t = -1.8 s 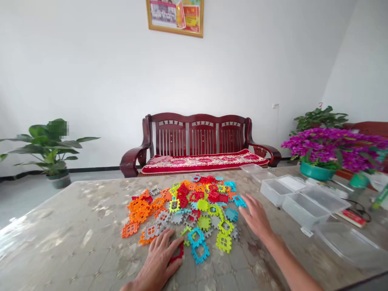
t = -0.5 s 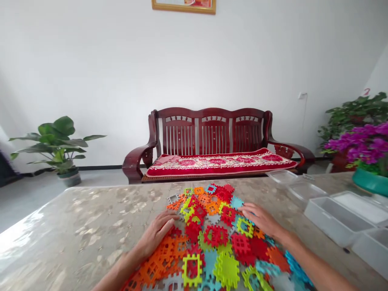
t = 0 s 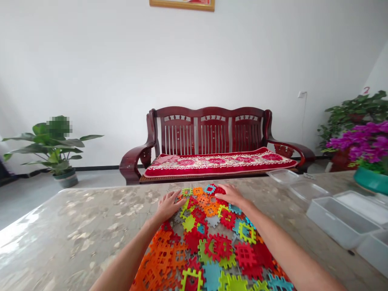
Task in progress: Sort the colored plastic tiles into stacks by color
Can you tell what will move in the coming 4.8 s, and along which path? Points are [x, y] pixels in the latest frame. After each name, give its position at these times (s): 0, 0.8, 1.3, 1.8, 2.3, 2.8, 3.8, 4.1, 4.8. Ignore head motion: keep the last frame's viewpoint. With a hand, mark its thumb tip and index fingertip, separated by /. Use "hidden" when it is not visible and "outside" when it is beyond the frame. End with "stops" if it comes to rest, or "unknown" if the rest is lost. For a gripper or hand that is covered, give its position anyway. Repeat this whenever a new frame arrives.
pile of colored plastic tiles: [206, 244] [212, 267] [219, 271] [221, 289] [208, 278] [202, 278] [189, 268] [186, 269] [183, 254]
left hand: [184, 200]/[180, 191] [197, 221]/[200, 218] outside/[206, 260] outside outside [206, 276]/[220, 261] [229, 280]/[240, 257] outside [160, 290]/[177, 284]
right hand: [216, 195]/[217, 185] [226, 209]/[220, 205] [246, 241]/[236, 213] [272, 240]/[265, 218] [293, 274]/[286, 260] [266, 264]/[256, 241] [241, 253]/[230, 238] outside/[250, 270] outside/[201, 259]

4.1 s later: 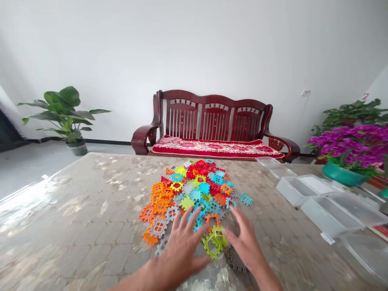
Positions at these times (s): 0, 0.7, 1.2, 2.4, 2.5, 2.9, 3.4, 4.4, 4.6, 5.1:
pile of colored plastic tiles: [191, 202] [189, 195] [188, 194] [190, 193] [190, 194] [190, 196] [180, 198] [155, 198] [151, 197] [145, 199]
left hand: [204, 258]/[211, 225] [176, 210]/[185, 208] [196, 259]/[208, 233] [194, 170]/[196, 160] [194, 173]/[197, 163] [206, 232]/[213, 215] [186, 243]/[198, 224] [209, 239]/[210, 220] [191, 240]/[197, 220] [188, 242]/[201, 222]
right hand: [225, 227]/[230, 208] [206, 212]/[201, 197] [235, 191]/[233, 187] [196, 164]/[192, 159] [199, 167]/[193, 161] [223, 172]/[222, 167] [203, 181]/[204, 176] [204, 191]/[202, 187] [190, 194]/[189, 190] [211, 170]/[209, 168]

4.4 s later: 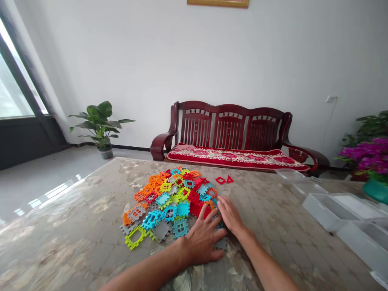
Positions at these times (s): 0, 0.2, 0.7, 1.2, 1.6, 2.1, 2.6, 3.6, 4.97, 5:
pile of colored plastic tiles: [172, 204] [168, 203] [162, 204] [157, 203] [157, 201] [156, 202] [158, 198] [160, 205] [162, 202] [163, 202]
left hand: [226, 256]/[226, 235] [206, 254]/[212, 232] [203, 255]/[216, 235] [203, 227]/[210, 215] [207, 188]/[205, 183] [204, 180]/[197, 175] [192, 170]/[186, 167] [176, 175]/[176, 171] [127, 209]/[125, 201] [129, 209]/[127, 201]
right hand: [219, 202]/[216, 197] [205, 203]/[204, 199] [226, 180]/[224, 177] [201, 183]/[199, 179] [209, 186]/[204, 186] [230, 197]/[226, 196] [232, 195]/[227, 197] [232, 195]/[227, 198] [230, 204]/[224, 204] [229, 205]/[224, 204]

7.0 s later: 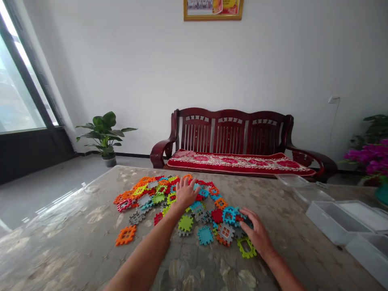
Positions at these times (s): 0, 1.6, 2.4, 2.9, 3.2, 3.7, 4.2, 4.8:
pile of colored plastic tiles: [185, 206] [197, 216] [198, 219] [200, 216] [202, 219] [196, 220] [200, 222] [206, 225]
left hand: [198, 187]/[196, 179] [189, 175]/[186, 172] [185, 191]/[182, 190] [207, 176]/[203, 176] [220, 184]/[218, 184] [165, 178]/[166, 177] unknown
right hand: [243, 222]/[240, 212] [250, 217]/[244, 215] [248, 218]/[244, 215] [248, 216]/[243, 216] [247, 215]/[244, 215] [251, 216]/[248, 216] stops

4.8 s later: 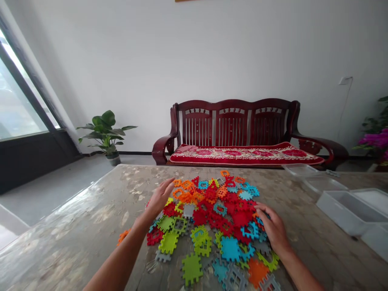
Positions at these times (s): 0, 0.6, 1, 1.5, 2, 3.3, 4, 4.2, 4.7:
pile of colored plastic tiles: [212, 220] [213, 223] [219, 225] [217, 222] [222, 219] [225, 212] [222, 211] [221, 209] [220, 206]
left hand: [172, 184]/[175, 179] [168, 191]/[173, 191] [195, 189]/[195, 180] [159, 214]/[156, 208] outside/[195, 231] [237, 210]/[241, 193] [245, 277]/[244, 240] [247, 268]/[248, 239] [239, 237]/[244, 225]
right hand: [257, 209]/[254, 208] [257, 210]/[253, 208] [258, 210]/[253, 208] [258, 209]/[254, 207] [264, 213]/[262, 205] [244, 189]/[240, 188] [259, 264]/[251, 216] [256, 256]/[249, 211] [243, 216]/[241, 203]

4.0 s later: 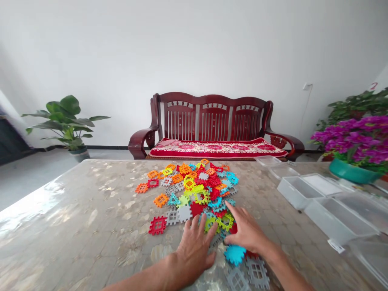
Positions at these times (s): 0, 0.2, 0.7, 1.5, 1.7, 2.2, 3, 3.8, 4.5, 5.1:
pile of colored plastic tiles: [199, 200] [199, 199] [196, 196] [196, 200] [195, 200] [193, 195] [195, 192] [195, 193] [193, 196] [193, 200]
left hand: [216, 255]/[217, 224] [218, 247]/[220, 223] [212, 222]/[218, 211] [209, 280]/[218, 236] [210, 270]/[216, 233] [210, 236]/[207, 238] [211, 165]/[208, 162] [206, 275]/[224, 230] [215, 245]/[222, 226] [189, 194]/[192, 184]
right hand: [228, 242]/[225, 203] [226, 236]/[223, 199] [217, 203]/[216, 192] [240, 280]/[232, 225] [235, 249]/[228, 218] [223, 226]/[217, 212] [243, 195]/[239, 191] [261, 284]/[244, 219] [231, 235]/[227, 218] [208, 194]/[209, 179]

